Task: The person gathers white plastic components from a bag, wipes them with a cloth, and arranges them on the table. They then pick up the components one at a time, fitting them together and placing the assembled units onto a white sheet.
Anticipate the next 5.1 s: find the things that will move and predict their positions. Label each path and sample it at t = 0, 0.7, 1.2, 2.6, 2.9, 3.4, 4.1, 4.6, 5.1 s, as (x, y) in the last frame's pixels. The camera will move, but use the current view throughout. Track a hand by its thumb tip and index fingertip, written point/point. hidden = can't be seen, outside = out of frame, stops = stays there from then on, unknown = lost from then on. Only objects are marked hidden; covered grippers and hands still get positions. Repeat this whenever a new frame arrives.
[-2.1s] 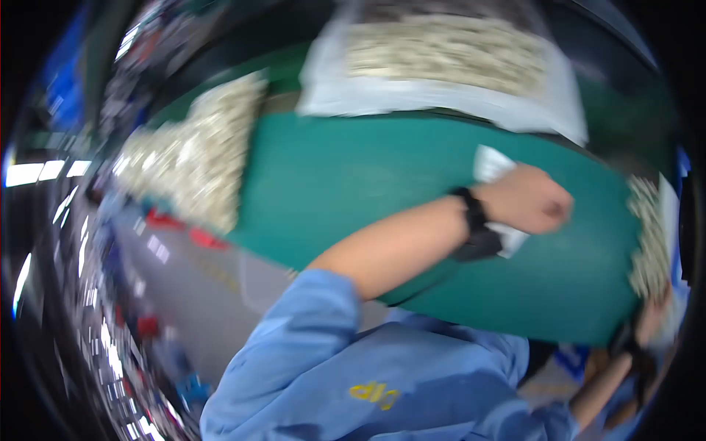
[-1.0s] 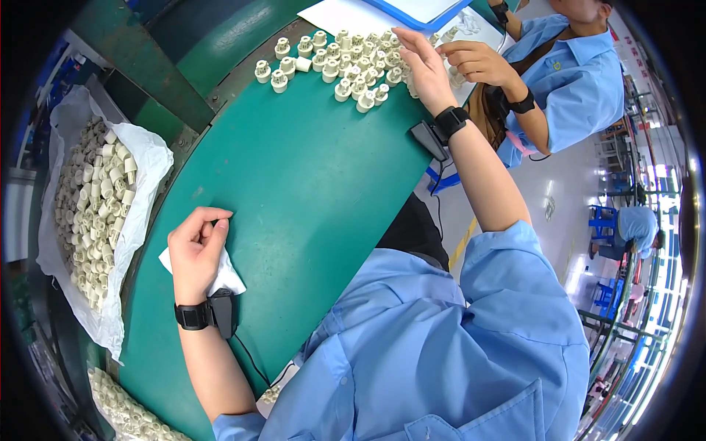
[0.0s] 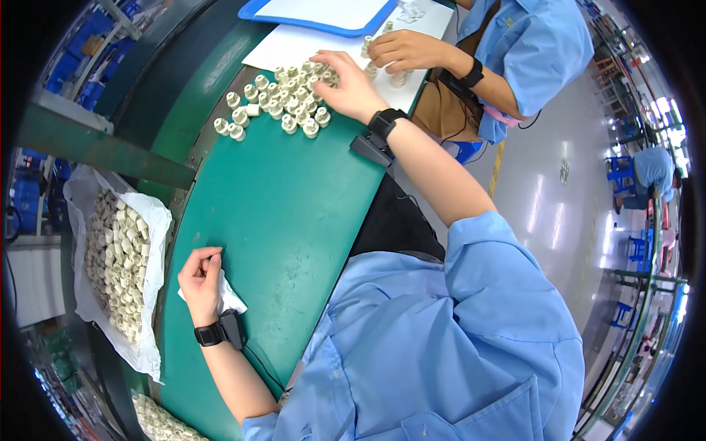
handful of white plastic components: (237, 116) (237, 116) (237, 116) (237, 116) (254, 100) (253, 102) (205, 141) (149, 271) hidden
left hand: (218, 257)/(219, 251) (212, 252)/(214, 247) (209, 252)/(210, 249) (248, 129)/(233, 84) (263, 121)/(255, 81) (260, 112)/(247, 94) (202, 118)/(198, 121) (121, 258)/(137, 256) (99, 251)/(91, 255)
right hand: (315, 84)/(312, 60) (310, 81)/(312, 62) (305, 91)/(303, 70) (322, 86)/(318, 66) (327, 88)/(318, 72) (328, 88)/(317, 73) (330, 88)/(320, 74) (337, 81)/(326, 68) (333, 82)/(323, 70)

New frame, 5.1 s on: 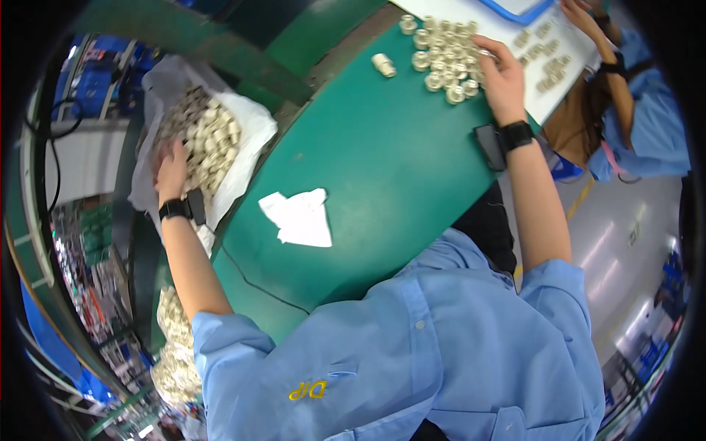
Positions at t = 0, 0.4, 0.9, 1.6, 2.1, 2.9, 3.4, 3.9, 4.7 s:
handful of white plastic components: (435, 55) (435, 55) (430, 52) (438, 57) (425, 86) (429, 84) (431, 87) (424, 87) (365, 62)
bunch of white plastic components: (461, 63) (462, 62) (466, 60) (457, 64) (443, 93) (459, 90) stops
left hand: (176, 141)/(165, 142) (369, 125)/(366, 74) (416, 97)/(429, 22) (429, 99)/(459, 26) (420, 118)/(441, 53) (430, 102)/(443, 64) (429, 100)/(446, 68) (422, 101)/(439, 72) (382, 73)/(378, 42)
right hand: (482, 56)/(476, 41) (477, 55)/(474, 38) (458, 91)/(476, 33) (445, 97)/(465, 31) (434, 117)/(447, 54) (452, 109)/(454, 66) (450, 107)/(457, 71) (450, 107)/(456, 74) (451, 105)/(451, 73)

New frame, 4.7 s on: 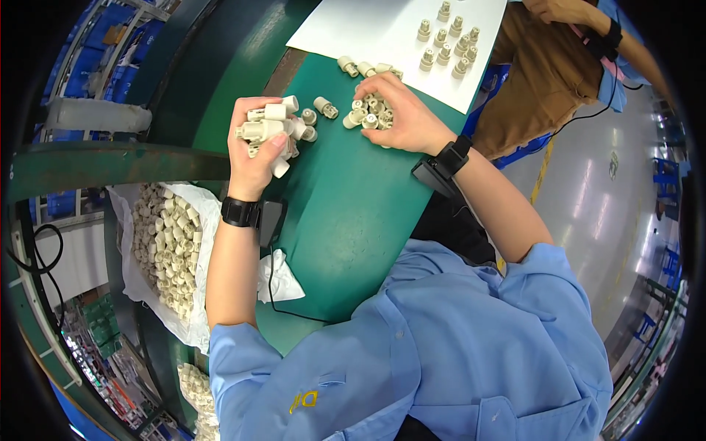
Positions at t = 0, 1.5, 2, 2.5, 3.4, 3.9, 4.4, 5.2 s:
handful of white plastic components: (270, 130) (128, 263) (126, 265) (134, 247) hidden hidden hidden hidden
bunch of white plastic components: (373, 112) hidden (384, 114) (382, 113) (379, 111) (372, 106) (381, 106) (390, 104)
left hand: (287, 136)/(277, 104) (122, 254)/(123, 257) (122, 252)/(126, 253) (136, 237)/(126, 235) (142, 277)/(133, 264) (189, 285)/(192, 274) (160, 245)/(159, 237) (131, 260)/(126, 255)

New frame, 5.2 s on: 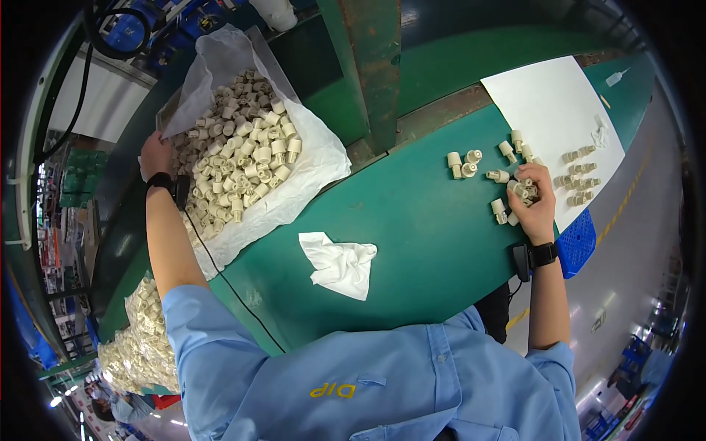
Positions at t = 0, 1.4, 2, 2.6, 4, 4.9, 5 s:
bunch of white plastic components: (523, 191) (539, 180) (538, 180) (535, 183) (533, 187) (531, 188) (529, 184)
handful of white plastic components: (464, 164) (464, 164) (459, 165) (491, 194) (491, 200) (505, 200) (503, 196)
left hand: (162, 140)/(159, 131) (268, 180)/(279, 169) (464, 175)/(477, 153) (496, 220)/(515, 181) (493, 226)/(510, 198) (493, 215)/(505, 209) (490, 215)/(501, 209)
right hand: (511, 192)/(519, 177) (531, 161)/(532, 163) (546, 162)/(543, 163) (543, 165)/(539, 166) (548, 171)/(542, 170) (547, 167)/(542, 167) (546, 164)/(541, 165)

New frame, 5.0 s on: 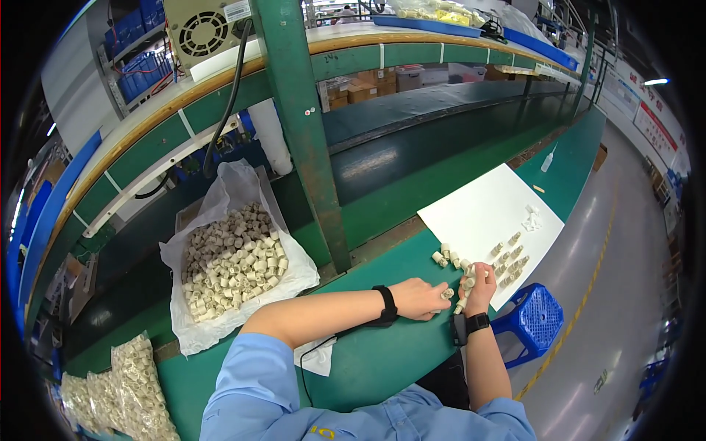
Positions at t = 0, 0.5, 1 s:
handful of white plastic components: (441, 295) (379, 308) (263, 296)
left hand: (433, 312)/(441, 305) (381, 325)/(386, 318) (268, 290)/(269, 286)

